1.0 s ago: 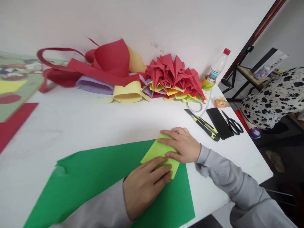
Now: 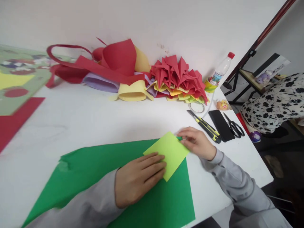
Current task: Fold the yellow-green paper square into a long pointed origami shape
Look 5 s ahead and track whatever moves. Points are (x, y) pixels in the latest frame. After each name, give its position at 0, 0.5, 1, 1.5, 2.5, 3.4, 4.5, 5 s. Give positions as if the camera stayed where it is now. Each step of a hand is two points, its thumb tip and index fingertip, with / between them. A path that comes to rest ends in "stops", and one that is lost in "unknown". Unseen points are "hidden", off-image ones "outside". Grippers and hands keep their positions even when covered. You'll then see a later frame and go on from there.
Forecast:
yellow-green folded paper square: (167, 155) (166, 154) (166, 155) (168, 147) (167, 147) stops
left hand: (158, 176)/(167, 174) (161, 180)/(169, 176) (163, 181)/(171, 178) (150, 166)/(162, 167) (151, 180)/(164, 174) (152, 182)/(163, 176) stops
right hand: (180, 143)/(174, 138) (183, 150)/(178, 144) (182, 151)/(178, 145) (185, 142)/(183, 143) (173, 145)/(178, 141) (172, 141)/(176, 140) stops

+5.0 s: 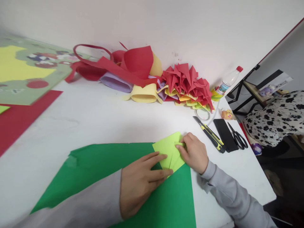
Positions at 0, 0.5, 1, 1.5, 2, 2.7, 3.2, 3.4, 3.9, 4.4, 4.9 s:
left hand: (157, 186)/(168, 181) (156, 186)/(169, 182) (153, 184)/(169, 182) (154, 187)/(168, 182) (151, 190)/(169, 180) (157, 182)/(172, 178) (151, 187)/(166, 184) (149, 187)/(166, 183) (155, 186)/(172, 178) (154, 182)/(176, 174) (158, 179)/(175, 168)

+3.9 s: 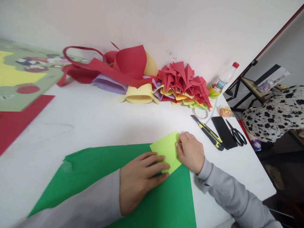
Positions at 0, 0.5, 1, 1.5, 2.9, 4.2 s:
left hand: (154, 186)/(170, 178) (153, 182)/(174, 174) (156, 179)/(173, 168) (159, 179)/(173, 169) (160, 178)/(173, 170) (178, 164)/(176, 165)
right hand: (178, 144)/(178, 143) (177, 144)/(178, 143) (176, 144)/(176, 145) (173, 158)/(176, 143) (183, 144)/(178, 141) (181, 143)/(179, 140)

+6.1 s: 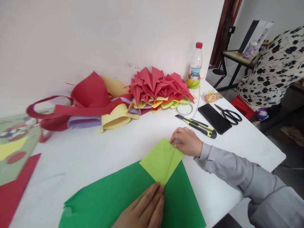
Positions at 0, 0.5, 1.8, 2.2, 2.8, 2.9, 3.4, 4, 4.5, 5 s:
yellow-green folded paper square: (163, 161) (163, 158) (162, 160) (161, 162) (159, 159) (157, 156) (157, 156) (157, 155) (158, 156) (160, 156)
right hand: (174, 145)/(171, 144) (173, 144)/(171, 143) (172, 145)/(170, 143) (172, 146)/(170, 144) (165, 151)/(163, 144) (164, 148)/(162, 144) (160, 157)/(159, 151) (162, 158)/(159, 151) (162, 159)/(165, 155) (163, 159)/(162, 153)

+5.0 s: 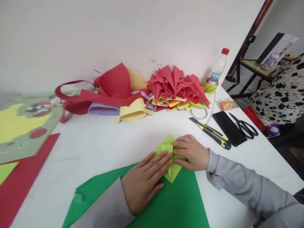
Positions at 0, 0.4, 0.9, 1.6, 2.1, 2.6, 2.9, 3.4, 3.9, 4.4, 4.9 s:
left hand: (161, 179)/(174, 162) (162, 182)/(174, 161) (163, 184)/(173, 160) (163, 185)/(174, 159) unknown

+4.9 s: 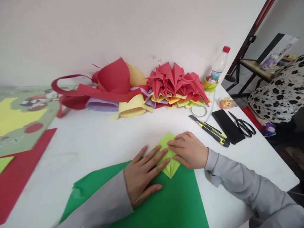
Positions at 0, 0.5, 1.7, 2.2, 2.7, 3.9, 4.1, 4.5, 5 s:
left hand: (163, 186)/(172, 161) (163, 196)/(172, 166) (162, 203)/(174, 172) (162, 198)/(176, 176) (160, 194)/(174, 172) (157, 191)/(174, 173) (156, 190)/(175, 174) (155, 189)/(173, 168) (155, 185)/(169, 162)
right hand: (172, 158)/(167, 148) (172, 158)/(167, 148) (170, 167)/(166, 149) (170, 167)/(167, 148) (171, 167)/(167, 148) (172, 164)/(168, 146) (172, 164)/(168, 148) (171, 164)/(165, 151) (170, 164)/(166, 151)

